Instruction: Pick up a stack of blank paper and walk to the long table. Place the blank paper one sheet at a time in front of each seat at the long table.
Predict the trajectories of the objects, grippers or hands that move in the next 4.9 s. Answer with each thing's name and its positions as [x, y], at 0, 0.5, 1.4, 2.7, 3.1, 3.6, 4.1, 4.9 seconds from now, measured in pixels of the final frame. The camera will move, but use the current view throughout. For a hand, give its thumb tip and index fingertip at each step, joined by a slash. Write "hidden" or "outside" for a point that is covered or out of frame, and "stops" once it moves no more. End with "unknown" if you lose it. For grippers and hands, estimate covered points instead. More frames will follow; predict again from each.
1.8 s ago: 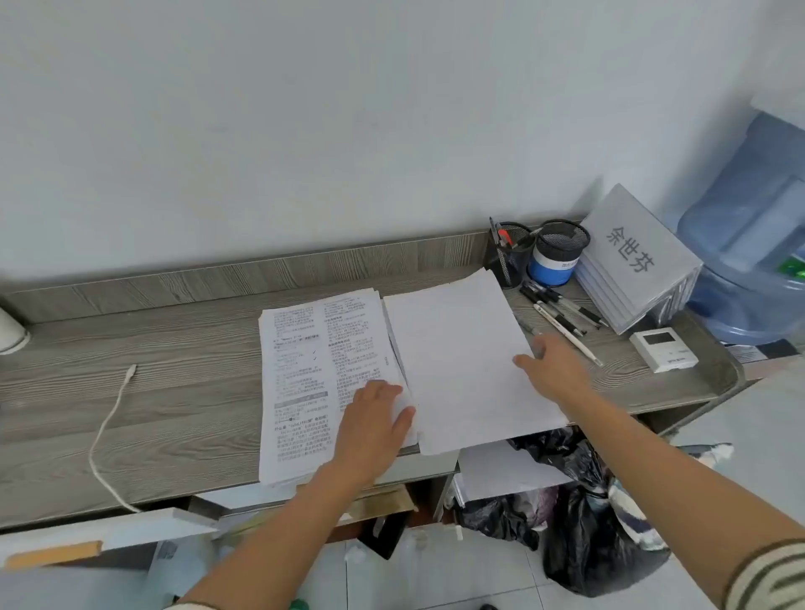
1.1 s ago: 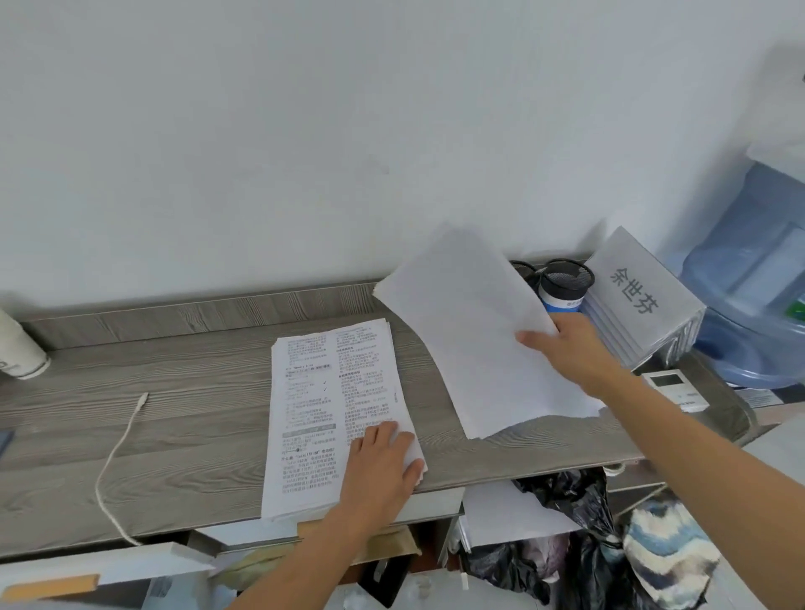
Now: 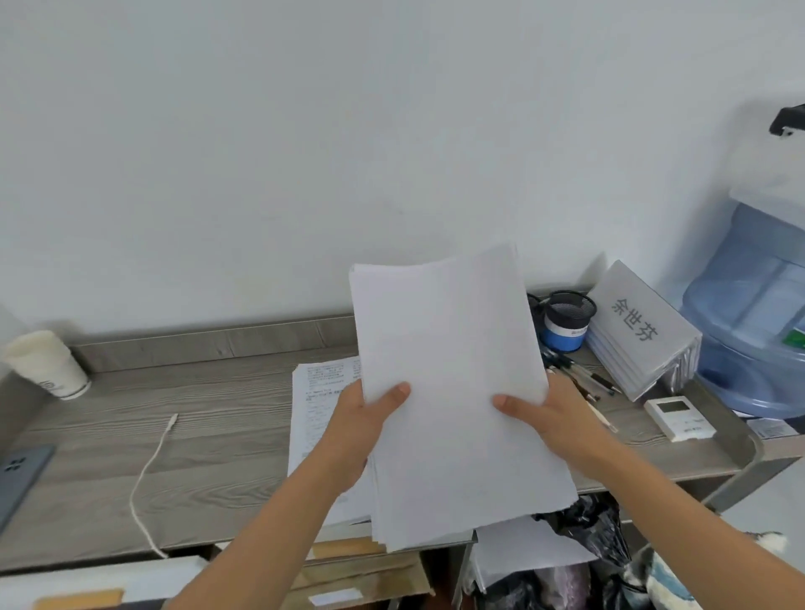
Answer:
stack of blank white paper: [453, 396] [335, 598] hidden hidden hidden hidden hidden hidden
left hand: [407, 384]/[409, 377] outside unknown
right hand: [495, 399]/[492, 385] [374, 596]/[372, 577] unknown

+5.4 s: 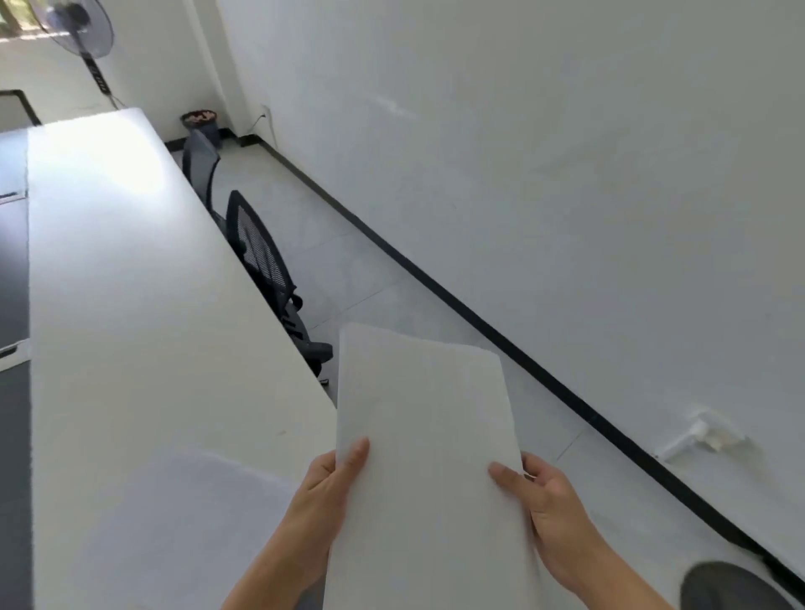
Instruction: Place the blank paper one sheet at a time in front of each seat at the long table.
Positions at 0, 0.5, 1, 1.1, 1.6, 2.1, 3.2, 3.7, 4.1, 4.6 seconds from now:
stack of blank white paper: [430, 472] [560, 423] [503, 260] [488, 241] [419, 174] [327, 152] [224, 192] [205, 202] [196, 155] [263, 113]
blank white paper sheet: hidden hidden hidden hidden hidden hidden [164, 177] [167, 216] [144, 133] [144, 133]
left hand: [369, 442]/[394, 460] [508, 398]/[516, 414] [460, 241]/[463, 260] [446, 225]/[449, 244] [391, 160]/[390, 186] [296, 150]/[307, 159] [206, 187]/[211, 206] [184, 202]/[191, 219] [170, 151]/[181, 162] [240, 95]/[247, 111]
right hand: [490, 471]/[481, 462] [614, 422]/[607, 415] [540, 255]/[536, 253] [522, 237]/[518, 235] [440, 168]/[438, 170] [337, 141]/[336, 144] [161, 182]/[172, 186] [178, 216]/[176, 220] [198, 163]/[197, 167] [274, 107]/[271, 118]

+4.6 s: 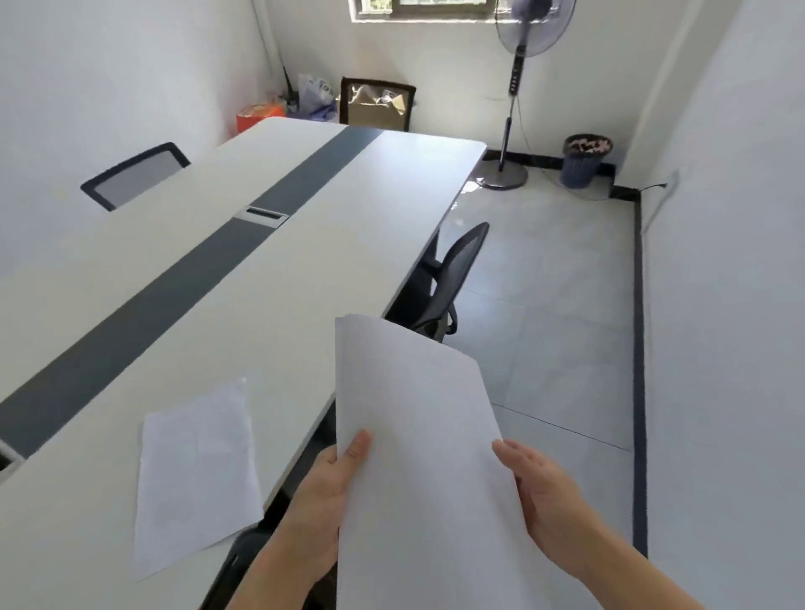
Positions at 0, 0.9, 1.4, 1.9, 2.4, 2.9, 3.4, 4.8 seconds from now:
stack of blank white paper: [428, 472] [651, 270] [602, 185] [528, 156] [446, 156] [390, 203] [400, 182] [615, 102]
blank white paper sheet: hidden hidden hidden hidden [448, 149] [406, 184] [401, 200] hidden
left hand: [372, 434]/[392, 440] [611, 238]/[605, 260] [569, 170]/[571, 188] [501, 150]/[505, 163] [415, 154]/[424, 163] [363, 196]/[368, 209] [377, 172]/[379, 193] [592, 79]/[589, 105]
right hand: [489, 452]/[470, 454] [704, 273]/[704, 270] [637, 181]/[634, 182] [542, 144]/[539, 145] [457, 133]/[457, 133] [424, 174]/[419, 176] [425, 184]/[426, 186] [636, 84]/[629, 97]

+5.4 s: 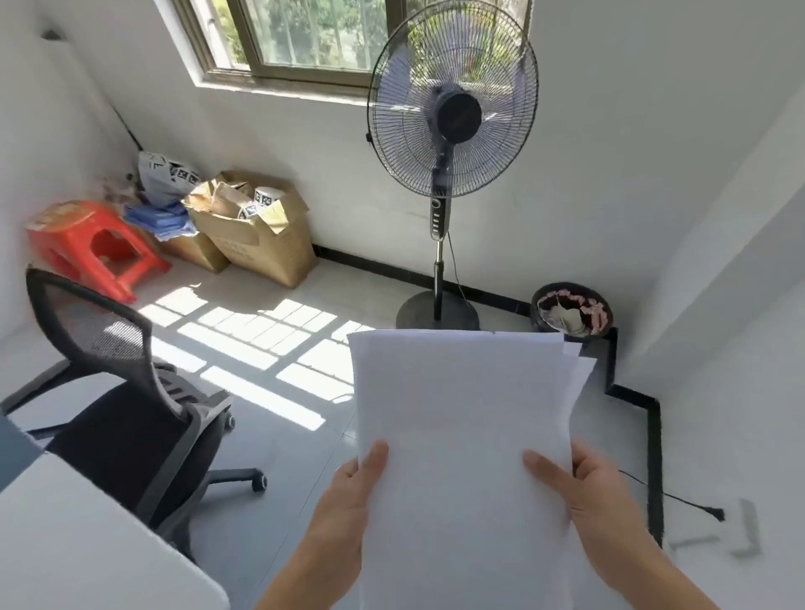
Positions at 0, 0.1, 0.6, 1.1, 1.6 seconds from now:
stack of blank white paper: [463, 468] [448, 402] [313, 294] [194, 217] [120, 191]
left hand: [387, 447]/[404, 455] [382, 392]/[387, 403] [265, 305]/[275, 316] [136, 216]/[155, 252] [77, 188]/[95, 194]
right hand: [527, 456]/[520, 447] [502, 391]/[497, 386] [343, 271]/[342, 272] [214, 192]/[222, 204] [146, 178]/[151, 185]

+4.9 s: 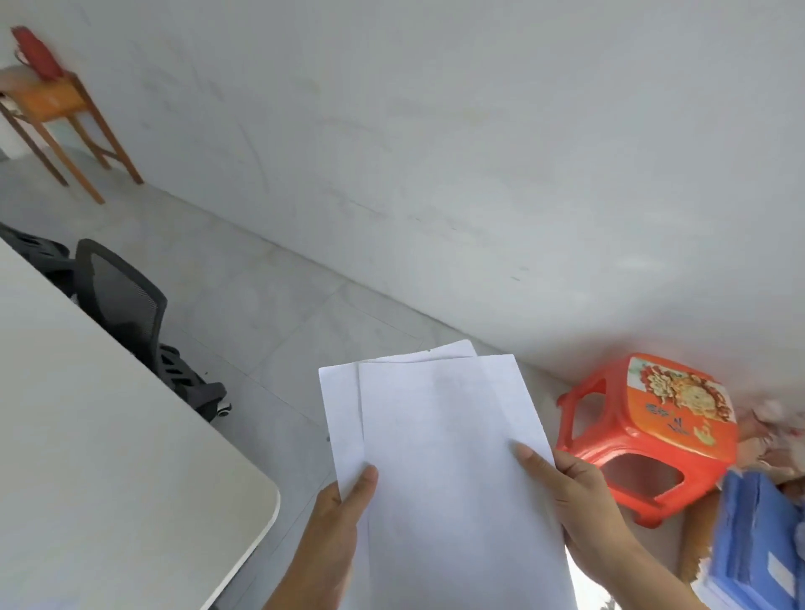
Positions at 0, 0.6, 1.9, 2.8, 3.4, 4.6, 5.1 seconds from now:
stack of blank white paper: [447, 480] [339, 283] [84, 216] [17, 269] outside [11, 127] outside
blank white paper sheet: hidden [401, 258] [148, 202] outside outside hidden hidden
left hand: [381, 458]/[386, 461] [323, 272]/[336, 277] [61, 201]/[83, 205] outside outside outside outside
right hand: [517, 452]/[505, 465] [436, 262]/[437, 276] [164, 182]/[166, 186] outside outside [24, 117]/[26, 132] outside

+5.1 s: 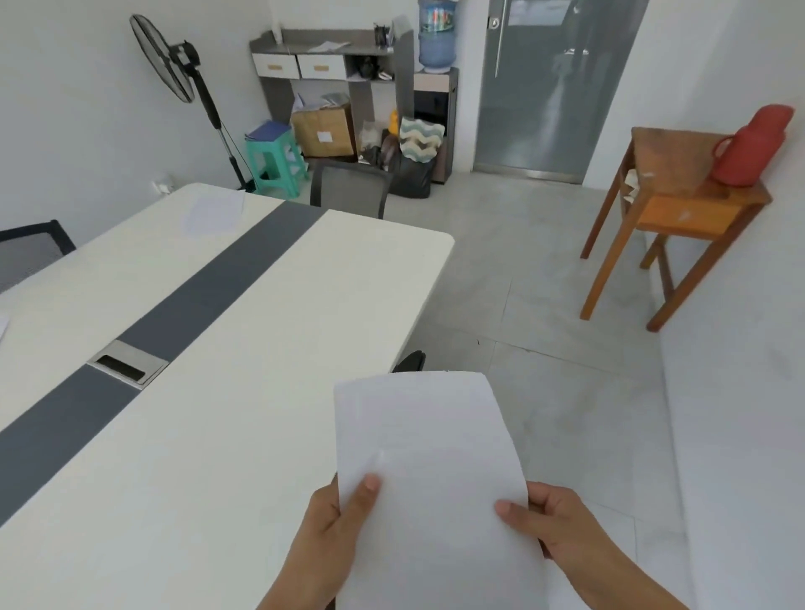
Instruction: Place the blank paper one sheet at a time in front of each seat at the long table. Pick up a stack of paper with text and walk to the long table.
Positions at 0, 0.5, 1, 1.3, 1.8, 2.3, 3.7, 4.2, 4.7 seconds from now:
stack of blank white paper: [434, 493] [429, 360] [317, 336] [314, 357] [314, 362] [314, 362] hidden hidden hidden
left hand: [375, 474]/[398, 485] [372, 388]/[391, 398] [274, 439]/[288, 435] [261, 446]/[276, 442] [300, 370]/[311, 376] [450, 294]/[455, 302] [495, 133]/[499, 134] [446, 116]/[449, 117] [398, 79]/[401, 79]
right hand: [497, 511]/[485, 502] [452, 327]/[453, 333] [339, 315]/[344, 321] [331, 336]/[339, 337] [365, 317]/[365, 319] [535, 292]/[532, 289] [574, 136]/[571, 134] [497, 93]/[495, 91] [445, 78]/[443, 75]

